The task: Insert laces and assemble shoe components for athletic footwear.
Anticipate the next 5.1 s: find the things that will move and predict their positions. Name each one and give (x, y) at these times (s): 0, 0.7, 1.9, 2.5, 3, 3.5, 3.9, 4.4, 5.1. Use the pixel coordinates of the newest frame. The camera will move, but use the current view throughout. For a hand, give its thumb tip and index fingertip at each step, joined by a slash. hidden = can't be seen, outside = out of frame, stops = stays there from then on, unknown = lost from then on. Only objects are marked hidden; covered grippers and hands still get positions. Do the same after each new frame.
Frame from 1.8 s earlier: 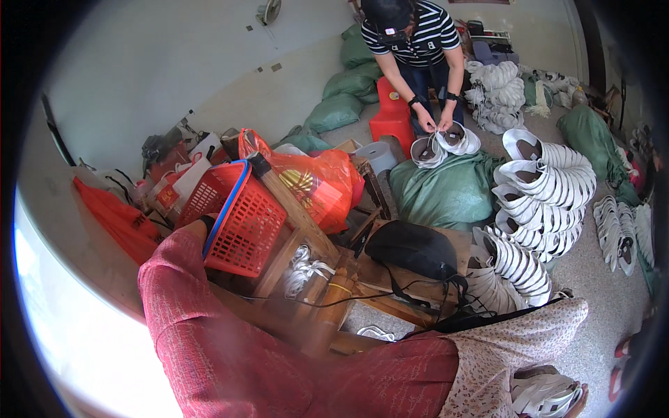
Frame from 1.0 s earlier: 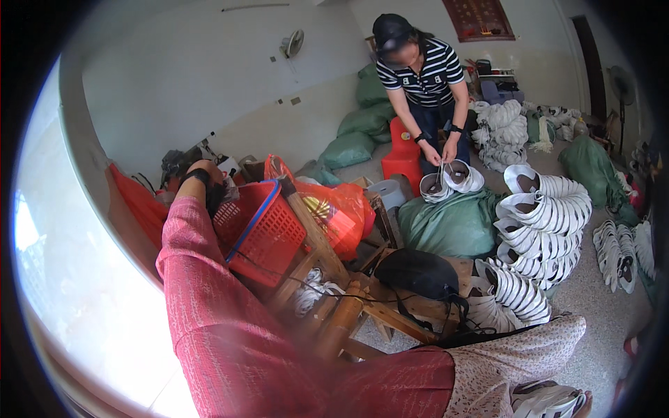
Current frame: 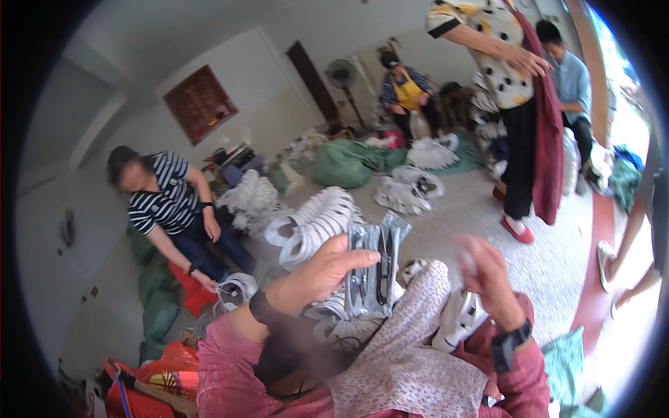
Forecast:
bunch of plastic-wrapped thread snips: (367, 272) (367, 289) (308, 273) (294, 272) (293, 277) (292, 273) (249, 244) (230, 244) (233, 264)
single plastic-wrapped thread snip: (391, 246) (421, 288) (400, 284) (386, 293) (378, 307) (380, 306) (405, 311) (432, 304) (459, 306)
left hand: (375, 258)/(390, 248) (360, 274)/(371, 271) (305, 275)/(300, 265) (291, 282)/(290, 285) (287, 284)/(290, 284) (285, 278)/(286, 277) (246, 244)/(242, 243) (222, 245)/(223, 241) (221, 263)/(226, 263)
right hand: (473, 246)/(457, 243) (456, 270)/(443, 278) (421, 293)/(417, 290) (405, 302)/(406, 282) (403, 307)/(406, 297) (410, 296)/(410, 293) (431, 300)/(430, 299) (455, 315)/(449, 313) (469, 331)/(466, 318)

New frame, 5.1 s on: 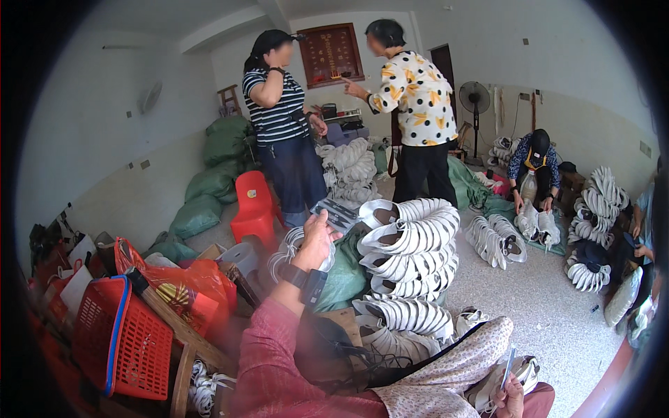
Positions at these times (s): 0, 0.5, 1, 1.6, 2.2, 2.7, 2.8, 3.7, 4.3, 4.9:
bunch of plastic-wrapped thread snips: (337, 216) (341, 216) (342, 212) (345, 212) (329, 202) (346, 214) (349, 215) (321, 175) (300, 177) (311, 169)
left hand: (324, 209)/(328, 211) (344, 214)/(339, 213) (347, 217)/(346, 212) (350, 217)/(349, 211) (334, 204)/(333, 202) (353, 219)/(347, 216) (358, 222)/(352, 216) (331, 186)/(330, 180) (303, 179)/(311, 177) (316, 169)/(325, 170)
right hand: (504, 395)/(506, 382) (511, 389)/(506, 382) (507, 393)/(505, 384) (510, 388)/(507, 381) (503, 394)/(505, 384) (511, 383)/(505, 381) (512, 384)/(506, 381) (511, 386)/(505, 382) (508, 384)/(499, 381) (520, 403)/(510, 402)

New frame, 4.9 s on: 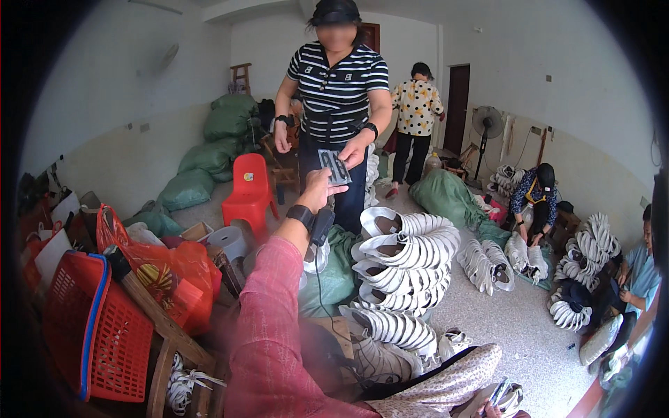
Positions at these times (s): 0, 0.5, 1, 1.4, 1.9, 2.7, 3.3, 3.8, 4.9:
bunch of plastic-wrapped thread snips: (334, 167) (342, 137) (342, 137) (342, 137) hidden hidden hidden hidden hidden
single plastic-wrapped thread snip: (499, 393) (494, 390) (502, 394) (540, 399) (518, 393) (516, 409) (517, 406) (540, 406) outside
white shoelace: hidden hidden hidden (512, 414) (512, 414) (512, 414) (512, 414) (512, 414) outside
left hand: (331, 166)/(339, 169) (354, 161)/(364, 172) (478, 362)/(481, 359) (491, 401)/(508, 389) (494, 407)/(498, 400) (500, 405)/(506, 403) (490, 408)/(510, 402) (501, 400)/(516, 394) (497, 360)/(497, 357)
right hand: outside outside (489, 408)/(481, 404) (530, 408)/(522, 409) (511, 406)/(509, 405) outside (504, 415)/(507, 411) (528, 412)/(526, 409) outside

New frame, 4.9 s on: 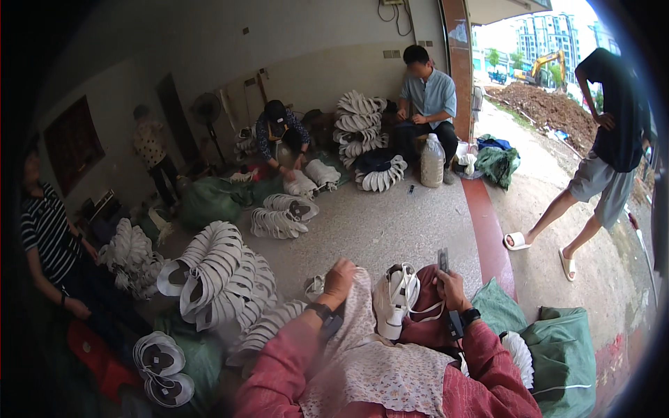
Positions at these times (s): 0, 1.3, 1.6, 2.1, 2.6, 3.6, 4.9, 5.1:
single plastic-wrapped thread snip: (443, 263) (457, 128) (446, 184) (455, 274) (437, 264) stops
white shoelace: (416, 305) hidden (450, 249) (434, 273) (405, 286) stops
left hand: (353, 270)/(351, 269) (379, 301)/(379, 282) (376, 303)/(376, 283) (377, 301)/(377, 284) (377, 293)/(378, 281) (374, 279)/(375, 275) stops
right hand: (440, 270)/(438, 281) (438, 134)/(439, 144) (448, 201)/(441, 201) (457, 283)/(452, 286) (438, 274)/(441, 273) stops

